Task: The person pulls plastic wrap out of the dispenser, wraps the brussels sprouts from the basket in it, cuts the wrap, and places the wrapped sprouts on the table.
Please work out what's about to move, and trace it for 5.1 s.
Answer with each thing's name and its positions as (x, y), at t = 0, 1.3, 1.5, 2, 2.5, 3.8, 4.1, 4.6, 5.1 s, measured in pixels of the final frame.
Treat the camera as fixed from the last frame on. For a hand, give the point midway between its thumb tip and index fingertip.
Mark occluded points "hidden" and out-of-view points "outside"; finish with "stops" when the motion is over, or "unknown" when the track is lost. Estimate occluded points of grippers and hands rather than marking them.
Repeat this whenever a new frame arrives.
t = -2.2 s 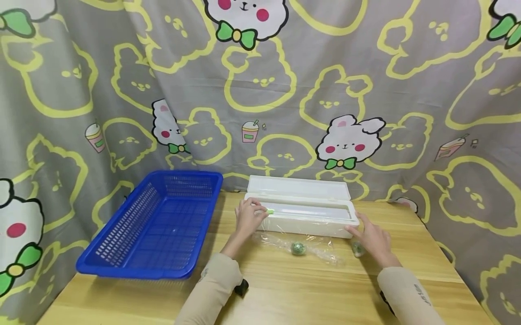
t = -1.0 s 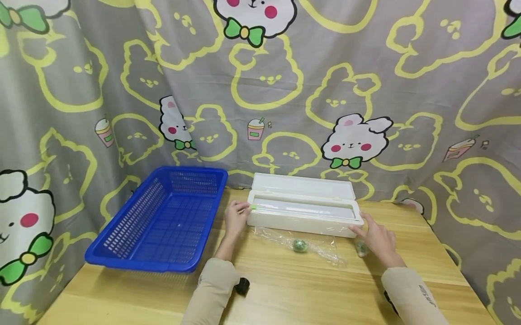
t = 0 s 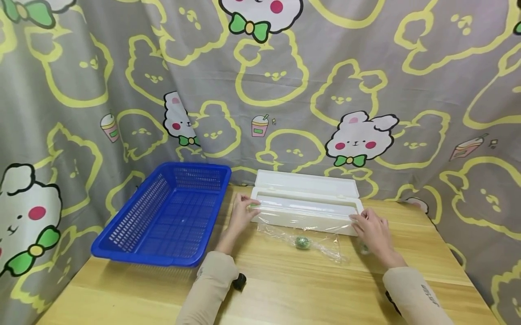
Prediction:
left hand: (261, 208) (258, 227) (256, 228) (258, 230) (264, 236) (264, 234) (286, 236) (301, 241) (303, 243)
right hand: (354, 222) (354, 241) (355, 244) (353, 243) (346, 246) (339, 248) (332, 237) (310, 238) (310, 250)

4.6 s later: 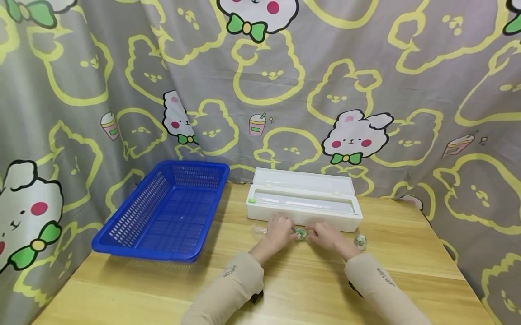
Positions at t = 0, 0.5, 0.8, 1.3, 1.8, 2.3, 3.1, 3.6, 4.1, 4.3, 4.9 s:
green brussels sprout: (300, 234) (300, 237) (301, 248) (296, 269) (296, 272) (294, 272) (296, 276) stops
clear plastic wrap sheet: (300, 234) (300, 238) (303, 252) (296, 274) (294, 276) (293, 269) (296, 263) (296, 262) (297, 262) (296, 262) (300, 262)
left hand: (298, 237) (299, 239) (301, 248) (297, 270) (297, 272) (295, 272) (295, 275) (297, 270) (297, 268) (296, 269) (299, 271)
right hand: (307, 235) (306, 245) (307, 258) (300, 281) (299, 294) (293, 289) (305, 273) (301, 275) (298, 274) (301, 265) (305, 268)

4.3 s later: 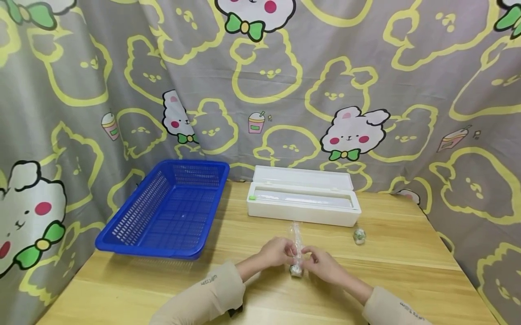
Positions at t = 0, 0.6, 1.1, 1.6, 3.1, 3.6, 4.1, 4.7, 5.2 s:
clear plastic wrap sheet: (296, 256) (301, 256) (301, 257) (300, 260) (297, 274) (300, 279) (301, 273) stops
left hand: (296, 263) (300, 266) (300, 265) (300, 263) (298, 268) (299, 273) (300, 275) (300, 273) (297, 270)
right hand: (301, 260) (305, 262) (305, 263) (305, 266) (303, 269) stops

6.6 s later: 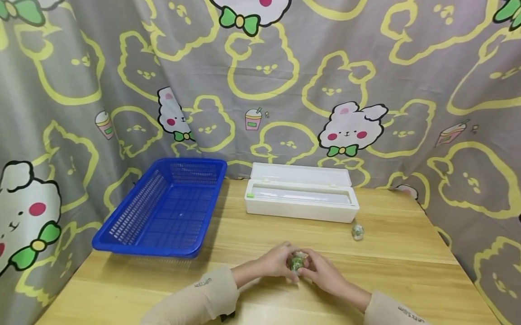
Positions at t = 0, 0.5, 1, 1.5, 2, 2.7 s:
left hand: (301, 268) (296, 272) (296, 275) (294, 275) (292, 275) (275, 259)
right hand: (300, 262) (294, 268) (296, 271) (296, 270) (297, 273) (294, 270)

